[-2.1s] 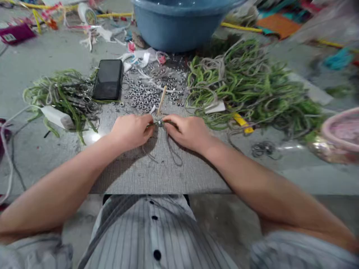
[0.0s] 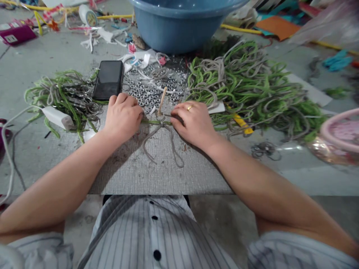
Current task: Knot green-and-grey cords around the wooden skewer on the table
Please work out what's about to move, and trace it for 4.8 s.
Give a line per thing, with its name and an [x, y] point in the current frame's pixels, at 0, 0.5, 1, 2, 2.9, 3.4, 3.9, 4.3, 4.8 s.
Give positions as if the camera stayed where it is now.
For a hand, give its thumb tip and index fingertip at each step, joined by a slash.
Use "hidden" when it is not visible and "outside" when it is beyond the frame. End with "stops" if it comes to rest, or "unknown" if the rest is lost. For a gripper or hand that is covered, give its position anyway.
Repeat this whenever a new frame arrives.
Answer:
green-and-grey cord: [160, 126] [160, 126] [160, 126] [164, 128] [163, 126] [162, 127] [163, 126] [164, 126] [169, 126]
left hand: [140, 114]/[140, 116] [136, 112]/[136, 116] [142, 108]/[143, 109] [156, 128]/[157, 130] [153, 132]/[157, 132] [153, 132]/[156, 134] [152, 128]/[155, 131] [152, 129]/[156, 132] [168, 135]/[168, 130]
right hand: [170, 118]/[168, 117] [170, 119]/[168, 119] [170, 118]/[169, 117] [169, 122]/[165, 124] [167, 125]/[170, 128] [161, 130]/[165, 133] [183, 125]/[178, 122] [180, 124]/[175, 118] [176, 117]/[175, 108]

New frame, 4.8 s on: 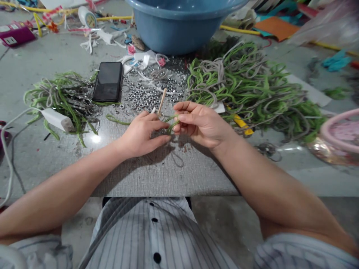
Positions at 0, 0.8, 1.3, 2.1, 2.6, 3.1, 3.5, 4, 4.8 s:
left hand: [168, 137]/[168, 131] [167, 131]/[159, 140] [165, 129]/[157, 138] [164, 129]/[151, 138] [168, 128]/[155, 137] [159, 131]/[157, 132] [156, 133]/[156, 132] stops
right hand: [176, 118]/[175, 110] [170, 127]/[162, 129] [170, 129]/[169, 132] [167, 133]/[155, 123] [167, 130]/[164, 134] [169, 127]/[170, 131] [170, 128]/[170, 133] [167, 130]/[165, 133] [164, 133]/[161, 131]

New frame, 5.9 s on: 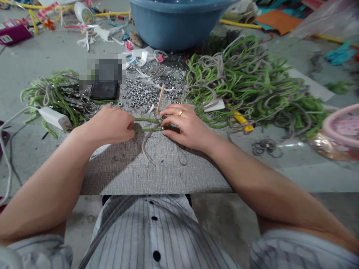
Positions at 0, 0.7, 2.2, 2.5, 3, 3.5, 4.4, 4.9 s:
green-and-grey cord: [155, 128] [149, 126] [158, 125] [159, 124] [162, 125] stops
left hand: [127, 128]/[123, 133] [124, 116]/[121, 117] [148, 110]/[146, 115] [146, 109]/[146, 108] [157, 127]/[165, 116] [159, 124]/[159, 129] [157, 126]/[159, 130] [154, 129]/[156, 132]
right hand: [162, 131]/[162, 130] [158, 144]/[146, 134] [167, 123]/[167, 127] [167, 121]/[169, 125] [164, 122]/[166, 127] [164, 121]/[167, 131] [164, 128]/[165, 130] [165, 129]/[166, 131]

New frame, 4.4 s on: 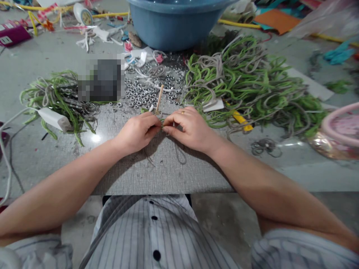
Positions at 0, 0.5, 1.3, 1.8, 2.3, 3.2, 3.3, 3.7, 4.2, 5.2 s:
left hand: [156, 127]/[158, 130] [154, 129]/[156, 132] [155, 130]/[156, 131] [158, 131]/[157, 129] stops
right hand: [163, 128]/[165, 130] [165, 129]/[165, 132] [165, 130]/[166, 134] [168, 128]/[168, 132] [186, 110]/[185, 114] [174, 123]/[164, 126] [170, 129]/[161, 132] [172, 127]/[163, 128] [173, 152]/[166, 150] [164, 127]/[162, 130]

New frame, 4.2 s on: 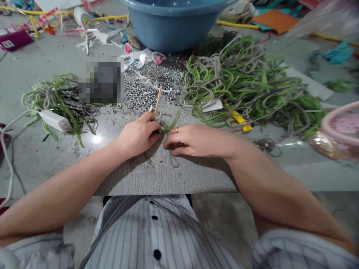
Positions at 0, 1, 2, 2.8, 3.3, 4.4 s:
left hand: [158, 134]/[158, 131] [158, 134]/[159, 131] [157, 131]/[158, 130] [156, 133]/[157, 129] [166, 136]/[159, 128] [158, 123]/[153, 126]
right hand: [173, 152]/[165, 150] [163, 128]/[161, 130] [164, 130]/[165, 130] [168, 154]/[159, 110] [168, 129]/[161, 122] [177, 113]/[164, 116]

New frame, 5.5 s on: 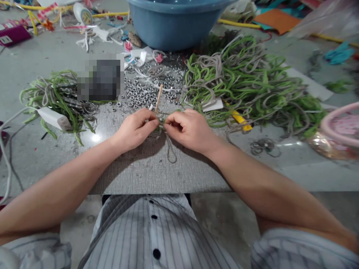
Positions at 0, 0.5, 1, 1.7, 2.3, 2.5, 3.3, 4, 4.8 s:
left hand: [156, 122]/[155, 127] [155, 124]/[156, 127] [154, 125]/[156, 127] [155, 129]/[157, 130] [154, 130]/[158, 131] [154, 129]/[158, 131] [147, 131]/[157, 126] [145, 125]/[145, 128] [156, 130]/[157, 112]
right hand: [165, 126]/[166, 130] [165, 123]/[167, 125] [160, 133]/[160, 130] [162, 130]/[161, 127] [161, 136]/[161, 136] [161, 135]/[160, 136] [165, 152]/[164, 157] [163, 140]/[165, 143] [163, 129]/[159, 120]

